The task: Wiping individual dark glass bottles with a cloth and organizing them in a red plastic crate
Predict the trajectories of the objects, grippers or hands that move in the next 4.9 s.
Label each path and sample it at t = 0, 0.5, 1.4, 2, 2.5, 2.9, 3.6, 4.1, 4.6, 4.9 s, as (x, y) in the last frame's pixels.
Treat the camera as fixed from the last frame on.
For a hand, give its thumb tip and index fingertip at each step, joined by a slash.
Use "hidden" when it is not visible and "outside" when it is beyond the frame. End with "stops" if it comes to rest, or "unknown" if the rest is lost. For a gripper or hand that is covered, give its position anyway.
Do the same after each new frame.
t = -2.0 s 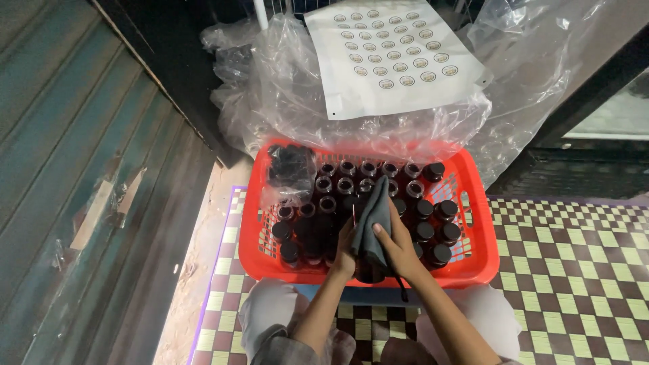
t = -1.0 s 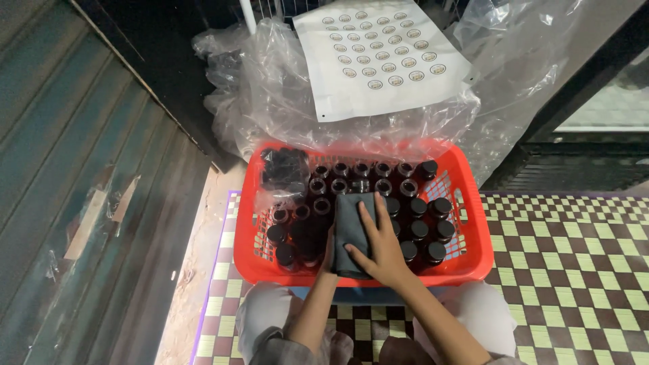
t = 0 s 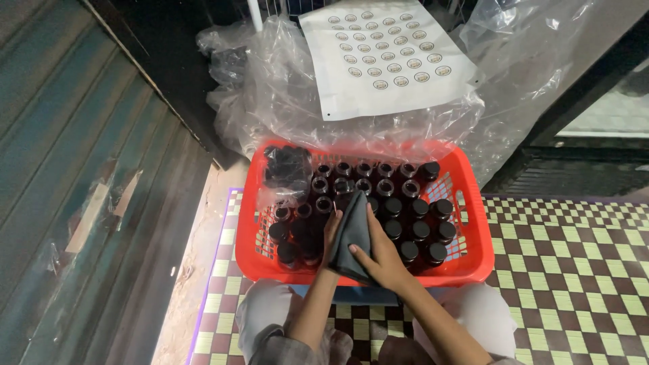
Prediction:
dark amber bottle with black cap: (348, 225) (347, 223) (368, 252) (350, 224) (354, 225) (365, 244) (342, 223) (337, 221) stops
dark grey cloth: (352, 237) (351, 239) (377, 223) (355, 234) (350, 239) (364, 226) (348, 239) (347, 242) stops
left hand: (357, 216)/(351, 196) (335, 205)/(353, 206) (363, 224)/(374, 228) (341, 206)/(350, 208) (346, 213)/(350, 204) (358, 217)/(361, 205) (324, 205)/(339, 204) (317, 202)/(341, 196) stops
right hand: (352, 244)/(369, 201) (348, 250)/(359, 207) (380, 224)/(388, 194) (358, 240)/(373, 202) (346, 251)/(354, 209) (366, 232)/(381, 194) (352, 252)/(357, 212) (347, 255)/(345, 229) (341, 260)/(347, 230) (349, 251)/(350, 232)

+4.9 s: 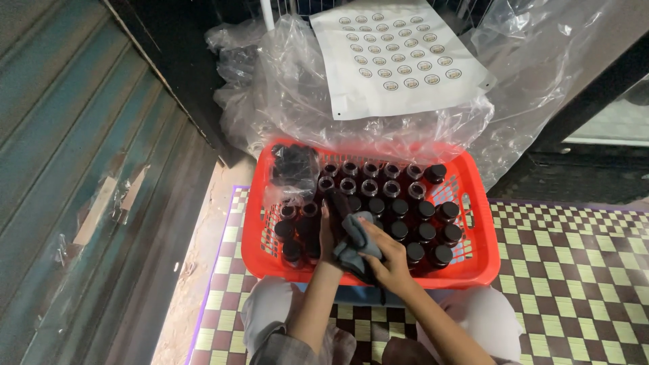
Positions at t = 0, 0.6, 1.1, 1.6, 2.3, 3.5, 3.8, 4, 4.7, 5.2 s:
dark amber bottle with black cap: (342, 221) (346, 224) (346, 224) (348, 225) (370, 242) (379, 243) (378, 244) (381, 236) (377, 243) (379, 243)
dark grey cloth: (358, 245) (357, 245) (355, 248) (354, 246) (370, 224) (391, 221) (388, 222) (440, 204) (390, 212) (401, 215)
left hand: (326, 206)/(344, 198) (334, 215)/(359, 211) (336, 203)/(353, 201) (333, 205)/(358, 206) (367, 233)/(377, 228) (395, 246)/(387, 220) (388, 248)/(380, 215) (397, 251)/(383, 218) (398, 252)/(384, 227) (398, 254)/(388, 223)
right hand: (358, 251)/(358, 232) (357, 247)/(362, 234) (352, 256)/(357, 233) (352, 256)/(351, 228) (365, 237)/(376, 196) (395, 220)/(397, 217) (396, 219)/(399, 210) (443, 202)/(447, 207) (391, 227)/(384, 200) (404, 214)/(396, 201)

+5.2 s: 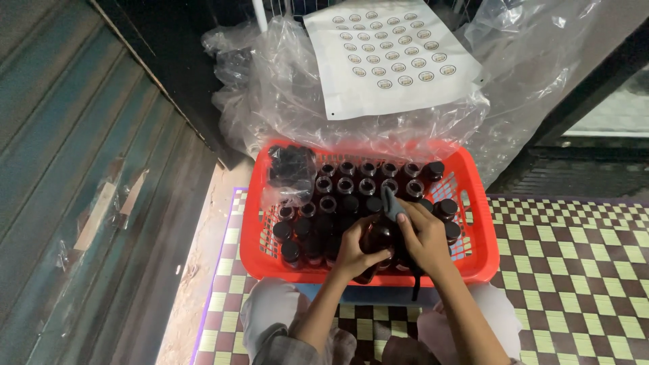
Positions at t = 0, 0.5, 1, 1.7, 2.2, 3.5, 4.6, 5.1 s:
dark amber bottle with black cap: (375, 241) (375, 245) (373, 245) (375, 250) (357, 215) (366, 241) (347, 216) (363, 237)
dark grey cloth: (396, 213) (393, 211) (385, 208) (397, 212) (356, 241) (367, 216) (347, 249) (367, 222)
left hand: (394, 252)/(384, 221) (396, 255)/(385, 224) (394, 247)/(387, 228) (392, 241)/(389, 218) (344, 217)/(348, 212) (366, 218)/(360, 215) (331, 208)/(364, 201) (352, 218)/(368, 217)
right hand: (398, 212)/(390, 200) (396, 209)/(388, 203) (385, 222)/(384, 196) (398, 213)/(391, 203) (342, 269)/(334, 241) (363, 232)/(358, 204) (345, 268)/(336, 241) (365, 239)/(363, 206)

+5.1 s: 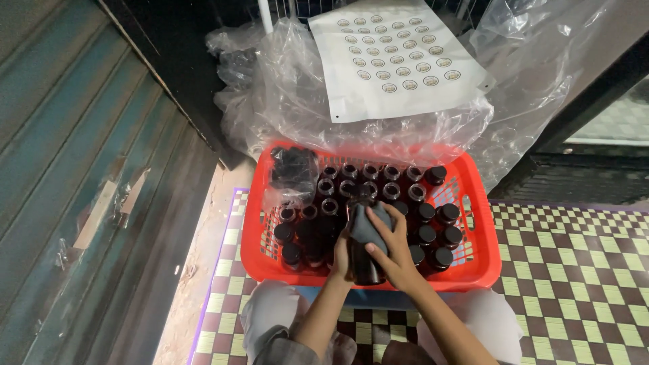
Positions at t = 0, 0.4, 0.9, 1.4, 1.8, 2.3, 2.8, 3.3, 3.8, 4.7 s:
dark amber bottle with black cap: (365, 240) (356, 234) (348, 221) (382, 226) (386, 234) (378, 224) (374, 228) (374, 221) (369, 228) (372, 227)
dark grey cloth: (370, 226) (365, 229) (379, 240) (433, 212) (422, 224) (413, 228) (396, 218) (420, 230) (393, 225) (401, 230)
left hand: (354, 221)/(370, 221) (336, 216)/(359, 211) (332, 211)/(361, 209) (343, 214)/(354, 213) (386, 276)/(377, 243) (383, 254)/(373, 222) (379, 253)/(370, 222) (379, 248)/(370, 220) (375, 250)/(369, 221) (369, 247)/(367, 220)
right hand: (368, 243)/(366, 209) (372, 242)/(368, 210) (354, 267)/(370, 222) (428, 230)/(431, 204) (406, 234)/(413, 207) (430, 218)/(414, 196) (382, 242)/(392, 203) (447, 210)/(420, 202) (383, 239)/(385, 214) (389, 237)/(392, 220)

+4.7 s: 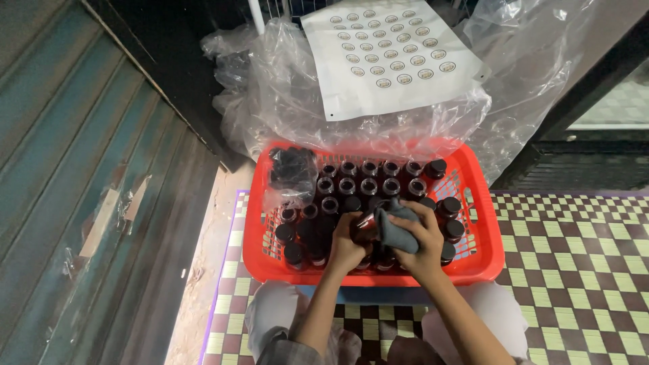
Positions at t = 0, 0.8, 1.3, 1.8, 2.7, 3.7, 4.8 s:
dark amber bottle with black cap: (371, 225) (372, 235) (364, 210) (353, 216) (371, 234) (357, 216) (374, 240)
dark grey cloth: (399, 227) (407, 248) (393, 234) (356, 241) (388, 209) (371, 261) (379, 210)
left hand: (369, 245)/(365, 218) (344, 234)/(357, 212) (348, 214)/(334, 196) (337, 210)/(366, 214) (370, 218)/(367, 199) (347, 214)/(382, 212) (371, 217)/(367, 205)
right hand: (386, 235)/(389, 217) (385, 237)/(381, 216) (375, 230)/(378, 207) (354, 253)/(348, 227) (392, 217)/(394, 187) (376, 271)/(361, 266) (387, 223)/(378, 198)

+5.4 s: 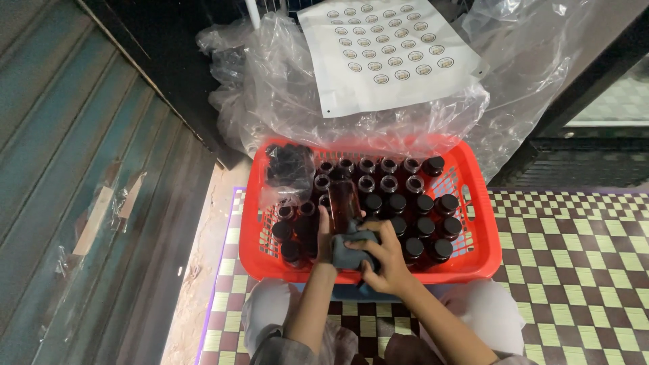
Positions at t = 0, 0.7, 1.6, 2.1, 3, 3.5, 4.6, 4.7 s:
dark amber bottle with black cap: (346, 212) (357, 226) (372, 238) (354, 210) (359, 225) (368, 234) (350, 225) (351, 227)
dark grey cloth: (355, 250) (373, 219) (388, 201) (351, 234) (376, 212) (391, 204) (374, 230) (376, 224)
left hand: (322, 205)/(353, 207) (346, 213)/(356, 204) (373, 193)/(372, 205) (322, 207)/(357, 209) (351, 210)/(363, 212) (363, 217)/(368, 202) (331, 210)/(350, 206) (334, 211)/(355, 211)
right hand: (363, 262)/(347, 248) (382, 229)/(374, 209) (390, 215)/(389, 193) (358, 245)/(347, 231) (388, 218)/(380, 201) (397, 211)/(395, 191) (375, 238)/(374, 221) (377, 230)/(377, 214)

